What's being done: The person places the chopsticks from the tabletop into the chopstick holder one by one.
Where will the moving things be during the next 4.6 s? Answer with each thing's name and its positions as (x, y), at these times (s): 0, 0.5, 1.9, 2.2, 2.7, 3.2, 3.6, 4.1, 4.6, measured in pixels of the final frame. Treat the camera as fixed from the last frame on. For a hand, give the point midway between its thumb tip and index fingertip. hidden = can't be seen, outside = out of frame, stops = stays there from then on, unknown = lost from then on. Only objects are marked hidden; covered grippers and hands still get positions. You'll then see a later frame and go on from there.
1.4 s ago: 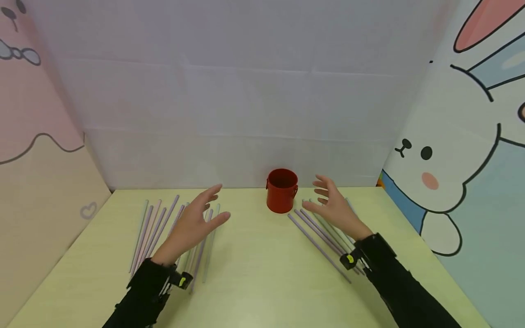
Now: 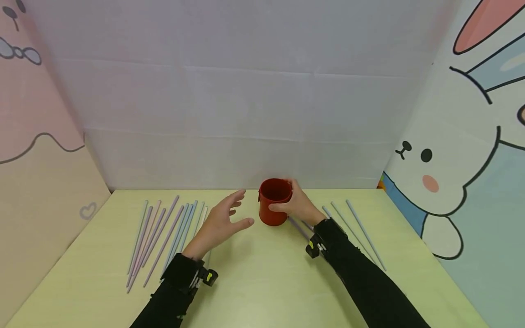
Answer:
red chopstick holder: (274, 201) (265, 221) (257, 241) stops
purple chopstick: (311, 241) (311, 241) (311, 241) (311, 241) (311, 241) (315, 253) (311, 246) (297, 207) (274, 180)
left hand: (249, 205) (253, 215) (256, 235) stops
right hand: (275, 193) (265, 213) (275, 227) (299, 220) (309, 235) (304, 238) (302, 233) (295, 190) (280, 168)

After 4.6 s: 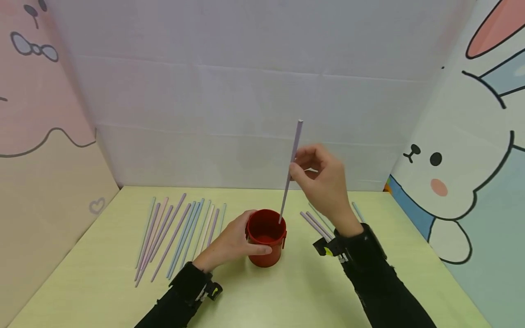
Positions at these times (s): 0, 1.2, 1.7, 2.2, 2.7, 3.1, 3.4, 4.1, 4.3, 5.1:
purple chopstick: (290, 172) (270, 210) (270, 212) (264, 210) stops
purple chopstick: (326, 238) (326, 238) (326, 238) (326, 238) (326, 238) (326, 238) (326, 238) (325, 245) (326, 247) (311, 218)
right hand: (293, 163) (270, 202) (271, 203) (294, 191) (315, 211) (313, 221) (311, 226) (312, 232) (312, 232) (306, 211)

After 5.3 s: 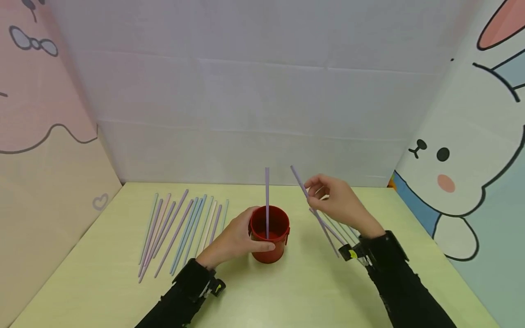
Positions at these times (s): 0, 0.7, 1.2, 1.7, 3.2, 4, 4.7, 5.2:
purple chopstick: (315, 211) (293, 170) (281, 192) (277, 204) (266, 206) stops
right hand: (307, 195) (296, 161) (283, 182) (278, 195) (317, 208) (319, 221) (318, 226) (314, 221)

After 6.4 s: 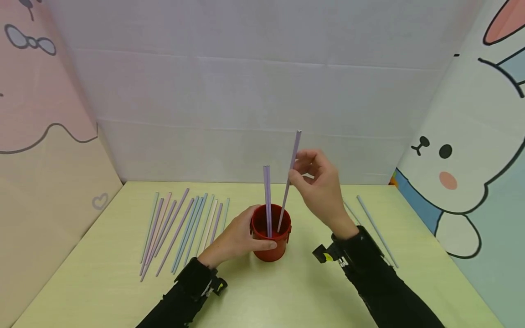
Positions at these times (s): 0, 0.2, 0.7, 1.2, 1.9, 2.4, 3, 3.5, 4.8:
purple chopstick: (289, 182) (283, 189) (280, 201) (280, 205) (266, 205) stops
pale green chopstick: (341, 231) (341, 231) (341, 231) (341, 231) (341, 231) (341, 231) (341, 231) (324, 213) (310, 187)
right hand: (292, 166) (286, 173) (282, 186) (281, 192) (315, 186) unknown

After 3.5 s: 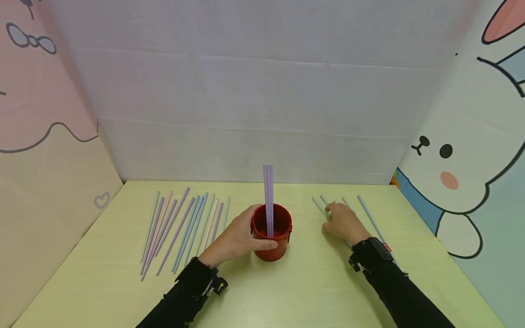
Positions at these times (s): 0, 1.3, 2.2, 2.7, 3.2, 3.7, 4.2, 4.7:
pale green chopstick: (325, 212) (311, 186) (287, 190) (282, 200) (274, 204) stops
pale green chopstick: (324, 200) (324, 200) (324, 200) (324, 200) (324, 200) (324, 200) (324, 200) (332, 211)
right hand: (325, 217) (311, 169) (290, 175) (284, 186) (287, 187) (319, 191) (332, 207) (333, 213)

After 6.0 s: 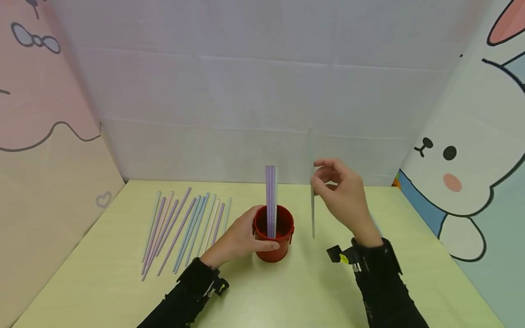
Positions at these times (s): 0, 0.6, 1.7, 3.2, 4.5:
pale green chopstick: (312, 185) (302, 177) (282, 201) (277, 205) (277, 205)
right hand: (313, 173) (305, 172) (283, 193) (340, 206) (343, 220)

